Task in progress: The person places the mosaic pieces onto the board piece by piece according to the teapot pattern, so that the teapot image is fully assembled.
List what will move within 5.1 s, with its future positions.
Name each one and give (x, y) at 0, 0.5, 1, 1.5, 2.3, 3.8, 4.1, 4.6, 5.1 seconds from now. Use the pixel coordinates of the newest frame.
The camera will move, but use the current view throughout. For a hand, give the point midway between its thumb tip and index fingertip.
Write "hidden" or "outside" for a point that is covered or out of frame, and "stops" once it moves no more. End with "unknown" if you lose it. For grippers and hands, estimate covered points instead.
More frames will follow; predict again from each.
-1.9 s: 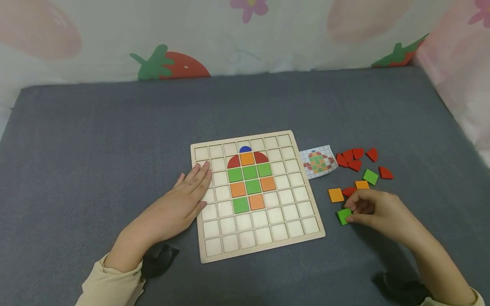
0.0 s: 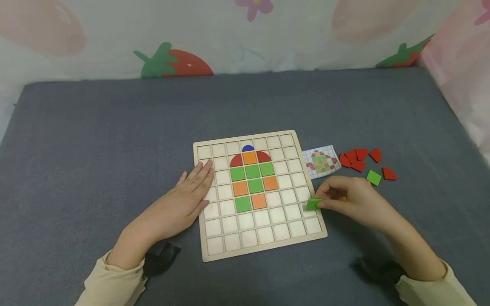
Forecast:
green square tile: (313, 204) (292, 202) (279, 199) (275, 199) stops
right hand: (309, 201) (289, 199) (276, 194) (272, 193) (274, 194) (319, 182) (339, 174) (356, 170) (362, 172)

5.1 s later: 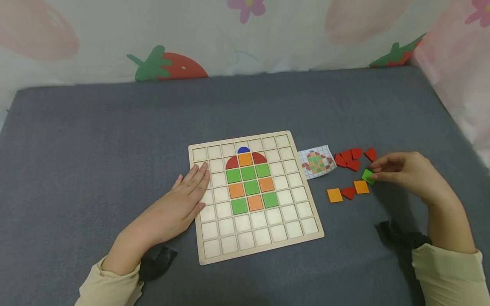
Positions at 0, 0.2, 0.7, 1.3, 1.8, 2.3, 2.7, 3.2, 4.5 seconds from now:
green square tile: (368, 176) (369, 176) (366, 175) (359, 177) (355, 174) stops
orange square tile: (361, 187) (361, 187) (361, 187) (359, 190) (356, 189) (354, 189) (355, 190) (350, 188) (250, 217)
right hand: (357, 172) (357, 172) (355, 174) (352, 181) (349, 188) (346, 190) (346, 189) (342, 186) (250, 210)

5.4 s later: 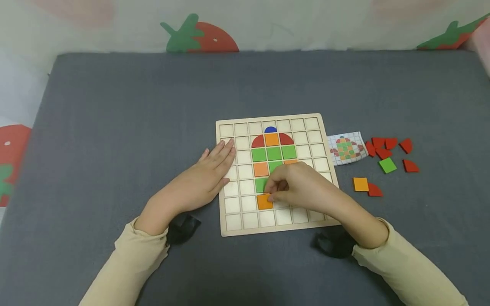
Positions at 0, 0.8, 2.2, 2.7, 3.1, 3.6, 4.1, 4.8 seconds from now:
green square tile: (388, 166) hidden (386, 182) (381, 187) (376, 188) (348, 187) (289, 197) (281, 204)
right hand: (266, 196) (361, 163) (375, 181) (371, 183) (368, 185) (339, 185) (287, 192) (278, 198)

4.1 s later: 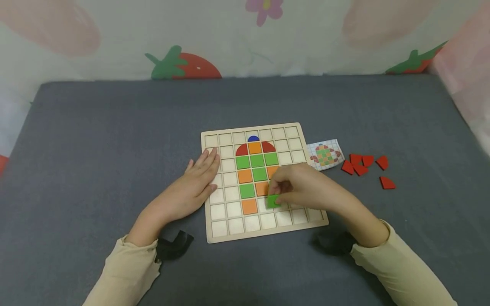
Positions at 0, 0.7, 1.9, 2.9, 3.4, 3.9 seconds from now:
green square tile: (273, 201) (267, 210) (265, 204) stops
right hand: (271, 196) (263, 202) (276, 198) (328, 193) (330, 195) (330, 197)

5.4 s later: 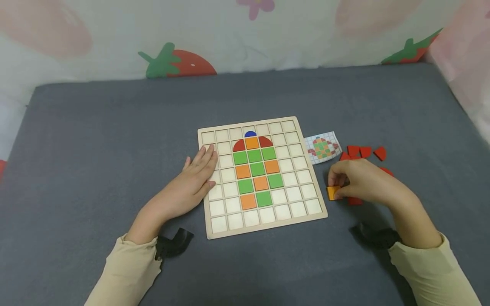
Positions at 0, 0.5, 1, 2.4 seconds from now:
orange square tile: (333, 193) (332, 192) (328, 196) (288, 196)
right hand: (325, 191) (322, 191) (320, 193) (288, 192)

